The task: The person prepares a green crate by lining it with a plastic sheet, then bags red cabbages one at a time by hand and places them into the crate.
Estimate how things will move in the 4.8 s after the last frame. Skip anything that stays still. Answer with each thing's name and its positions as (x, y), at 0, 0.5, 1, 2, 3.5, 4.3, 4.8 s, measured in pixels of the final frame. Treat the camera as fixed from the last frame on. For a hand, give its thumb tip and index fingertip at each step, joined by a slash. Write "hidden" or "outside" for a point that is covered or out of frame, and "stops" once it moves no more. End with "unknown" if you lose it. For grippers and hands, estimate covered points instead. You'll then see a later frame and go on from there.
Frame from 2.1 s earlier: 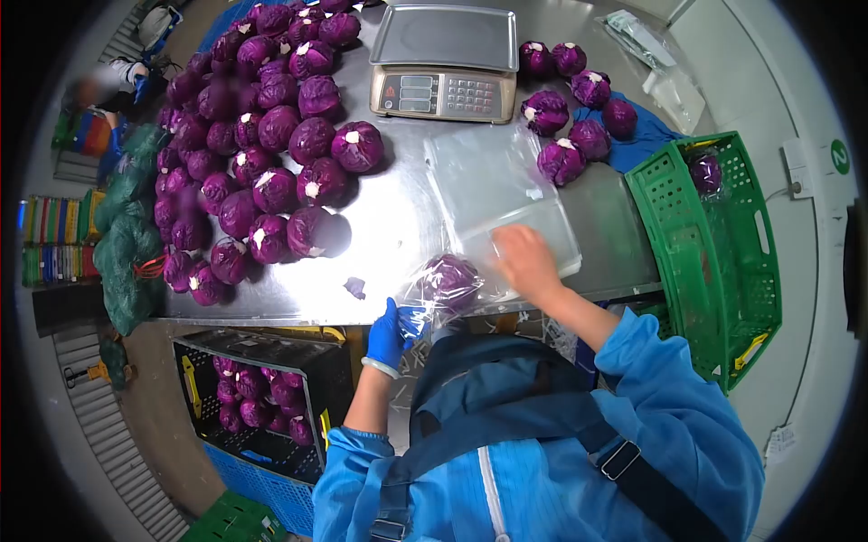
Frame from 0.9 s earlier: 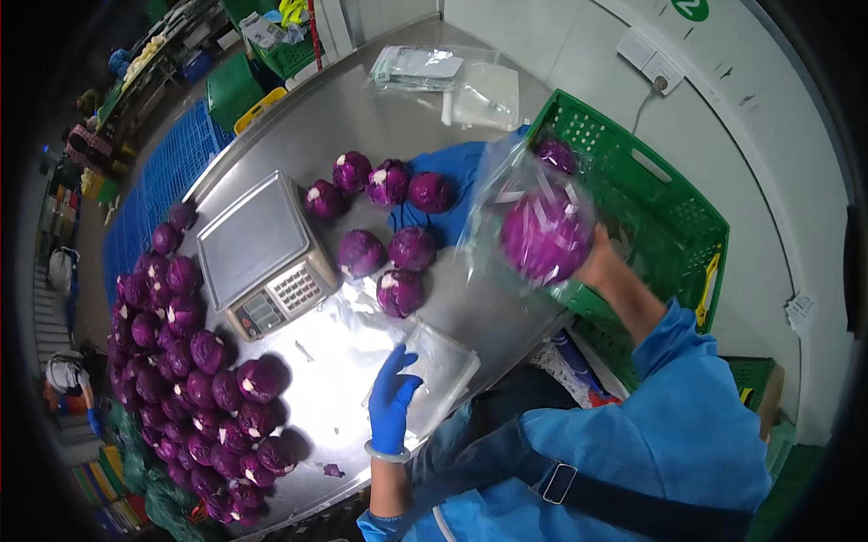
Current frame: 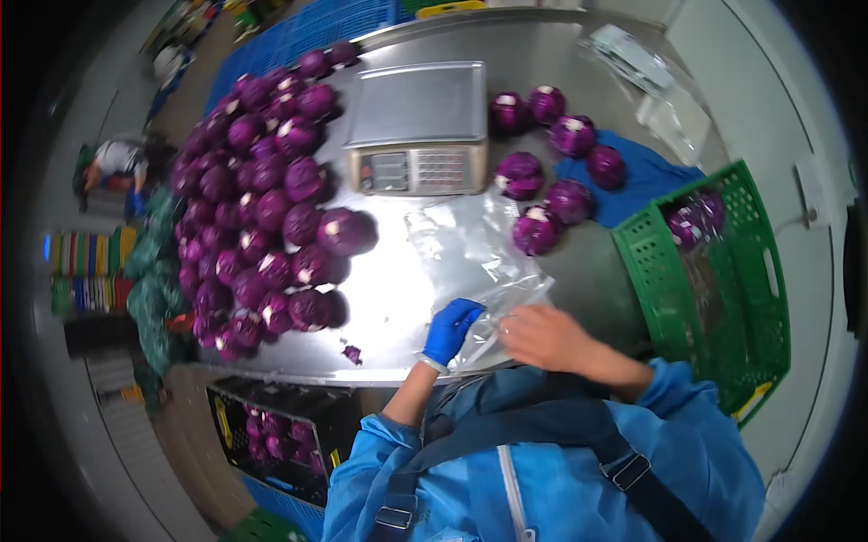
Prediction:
red cabbage: (345, 232) (345, 232) (385, 248) (400, 352) (406, 366) stops
clear plastic bag: (496, 314) (420, 318) (418, 329) (406, 350) (421, 403) (411, 406) (398, 366)
left hand: (476, 313)/(480, 309) (383, 348)/(380, 334) (382, 344)/(384, 335) (373, 369)/(381, 339) (418, 448)/(407, 423) (386, 447)/(365, 420) (376, 380)/(385, 377)
right hand: (515, 347)/(504, 335) (336, 262)/(326, 226) (392, 236)/(379, 236) (410, 339)/(423, 334) (441, 477)/(443, 469) (510, 401)/(489, 384) (433, 333)/(441, 344)

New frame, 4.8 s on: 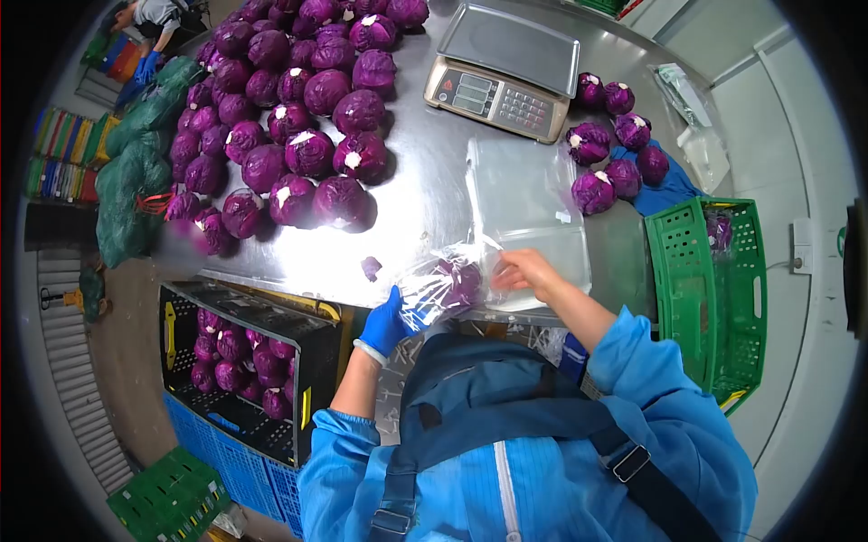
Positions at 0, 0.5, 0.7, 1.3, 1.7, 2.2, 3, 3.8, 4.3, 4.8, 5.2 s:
red cabbage: (457, 283) (445, 280) (462, 268) (743, 254) (686, 242) hidden hidden hidden hidden hidden hidden
red cabbage: (340, 202) (340, 202) (340, 202) (340, 202) (340, 202) (340, 202) (342, 216) (435, 242) (424, 273) stops
clear plastic bag: (446, 282) (438, 277) (462, 261) (750, 243) (689, 241) hidden hidden hidden hidden hidden hidden
clear plastic bag: hidden hidden hidden hidden (566, 259) (540, 261) (419, 257) (448, 245) (456, 305) (453, 319) (448, 321)
left hand: (405, 298)/(409, 300) (414, 283)/(413, 257) (419, 257)/(431, 263) (575, 232)/(568, 220) (553, 276)/(550, 268) (525, 252)/(534, 243) (441, 273)/(451, 255) (446, 287)/(473, 235) (411, 348)/(390, 315) (435, 382)/(406, 357) (410, 386)/(384, 359)
right hand: (500, 250)/(501, 266) (457, 296)/(442, 251) (482, 248)/(478, 238) (762, 267)/(745, 242) (687, 249)/(687, 247) (551, 293)/(544, 277) (350, 229)/(315, 205) (485, 262)/(497, 228) (516, 311)/(525, 306) (462, 407)/(461, 398) (617, 359)/(611, 351)

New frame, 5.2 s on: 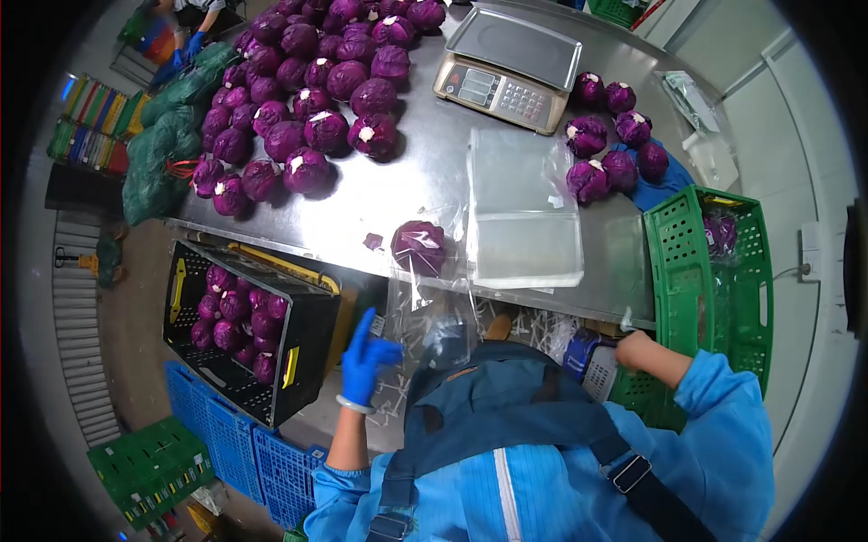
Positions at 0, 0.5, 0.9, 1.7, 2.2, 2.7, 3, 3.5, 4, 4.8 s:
red cabbage: (419, 248) (427, 252) (418, 256) (483, 202) (745, 262) (726, 281) stops
red cabbage: (373, 99) (373, 99) (373, 99) (373, 99) (373, 99) (373, 99) (373, 99) (373, 99) (399, 96) (437, 232)
clear plastic bag: (429, 282) (416, 254) (398, 251) (492, 192) (747, 253) (725, 280) stops
clear plastic bag: hidden hidden hidden hidden (567, 241) (554, 239) (554, 214) (423, 179) (399, 186) (440, 200)
left hand: (383, 341)/(363, 311) (379, 289)/(390, 282) (373, 272)/(392, 272) (466, 202)/(459, 189) (534, 216)/(534, 214) (531, 248)/(530, 244) (514, 218)/(520, 212) (427, 219)/(434, 200) (414, 228)/(429, 215) (422, 238)/(445, 194)
right hand: (607, 352)/(602, 344) (472, 236)/(470, 253) (423, 247)/(405, 214) (534, 177)/(509, 182) (762, 275)/(750, 260) (740, 271)/(742, 275) (570, 254)/(558, 238) (378, 109)/(400, 76) (388, 91)/(407, 71) (458, 219)/(475, 192)

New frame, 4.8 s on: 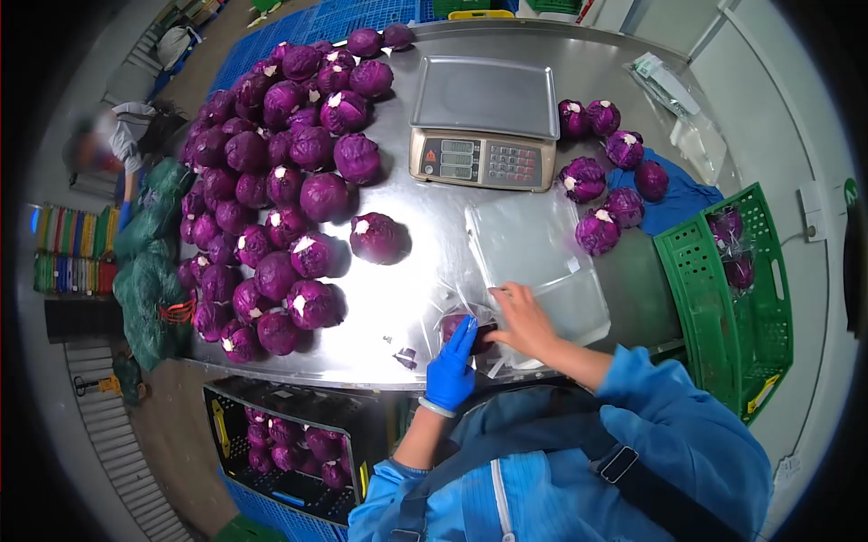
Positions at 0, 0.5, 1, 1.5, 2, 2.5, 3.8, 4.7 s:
red cabbage: (464, 332) (456, 345) (456, 345) (456, 345) (456, 345) (458, 348) (572, 305) hidden
clear plastic bag: (468, 329) (489, 396) (498, 398) (492, 391) (471, 385) (448, 360) (605, 305) hidden
left hand: (460, 365)/(472, 321) (443, 428)/(432, 407) (483, 448)/(455, 428) (452, 449)/(421, 432) (458, 412)/(451, 397) (411, 392)/(419, 390) (587, 351)/(561, 311) (548, 319)/(548, 317)
right hand: (488, 334)/(497, 301) (535, 388)/(541, 378) (508, 473)/(504, 462) (624, 385)/(609, 372) (515, 375)/(498, 364) (499, 321)/(494, 335) (629, 305)/(609, 281) (730, 263)/(737, 248)

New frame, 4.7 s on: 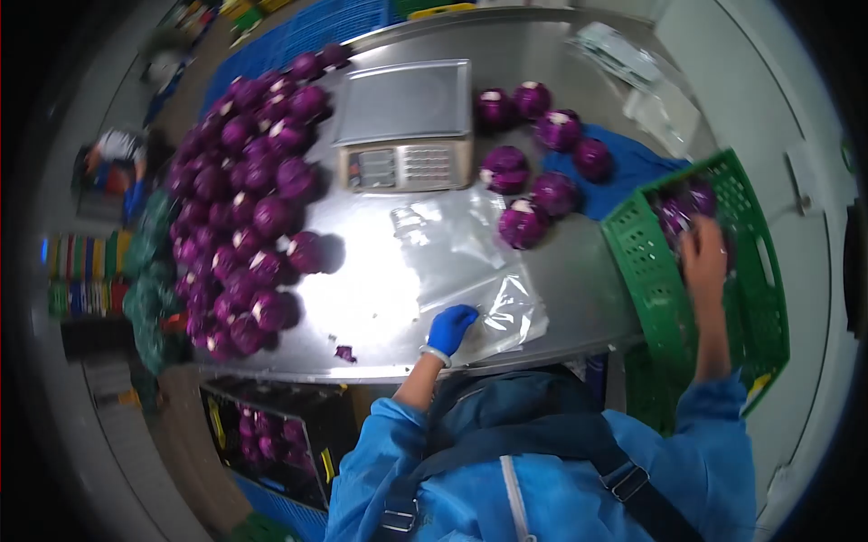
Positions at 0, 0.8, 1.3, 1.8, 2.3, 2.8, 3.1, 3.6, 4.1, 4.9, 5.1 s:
red cabbage: (297, 180) (290, 180) (306, 180) (411, 321) (361, 323) (389, 362) stops
clear plastic bag: (499, 312) (357, 296) (342, 295) (346, 308) (363, 338) (402, 390) (400, 395) (414, 399) (402, 398) (412, 392) (415, 378)
left hand: (471, 317)/(473, 315) (366, 340)/(367, 323) (358, 325)/(358, 309) (370, 345)/(364, 304) (349, 371)/(350, 339) (388, 436)/(364, 415) (400, 442)/(381, 419) (400, 445)/(378, 419) (396, 446)/(380, 421) (386, 433)/(374, 414) (401, 423)/(408, 407)
right hand: (680, 248)/(688, 228) (294, 207)/(268, 178) (288, 176)/(301, 163) (397, 321)/(420, 300) (393, 323)/(399, 312) (459, 404)/(479, 400) (429, 450)/(426, 439) (487, 441)/(489, 432) (430, 461)/(431, 452) (480, 390)/(454, 381) (457, 392)/(439, 387)

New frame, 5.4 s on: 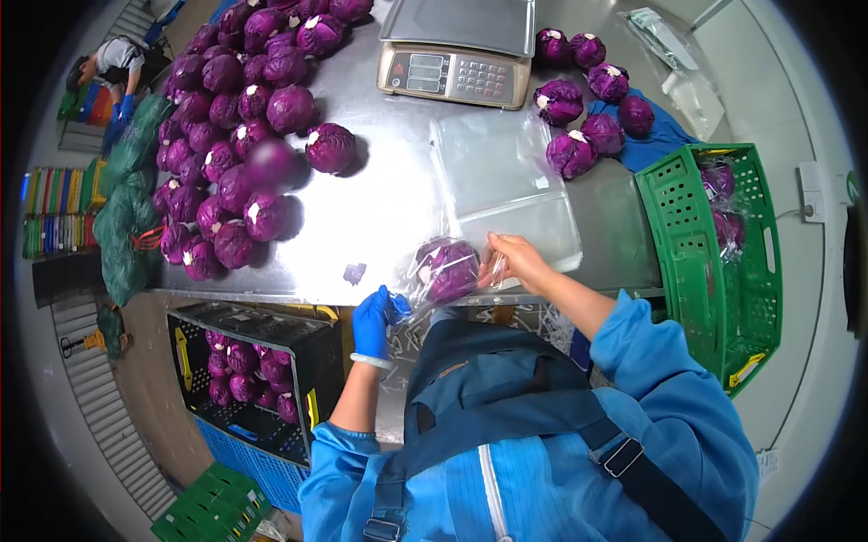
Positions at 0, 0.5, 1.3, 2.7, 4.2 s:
red cabbage: (448, 268) (441, 267) (659, 224) (689, 252) hidden
red cabbage: (331, 148) (331, 148) (331, 148) (331, 148) (461, 100)
clear plastic bag: (439, 276) (415, 273) (650, 211) (692, 256) hidden
clear plastic bag: hidden hidden hidden (535, 229) (358, 214)
left hand: (385, 292)/(399, 301) (379, 290)/(381, 283) (677, 218)/(631, 173) (527, 253)/(523, 243) (351, 228)/(359, 220)
right hand: (494, 237)/(485, 260) (454, 290)/(427, 254) (690, 228)/(674, 211) (735, 221)/(748, 217) (473, 82)/(452, 84)

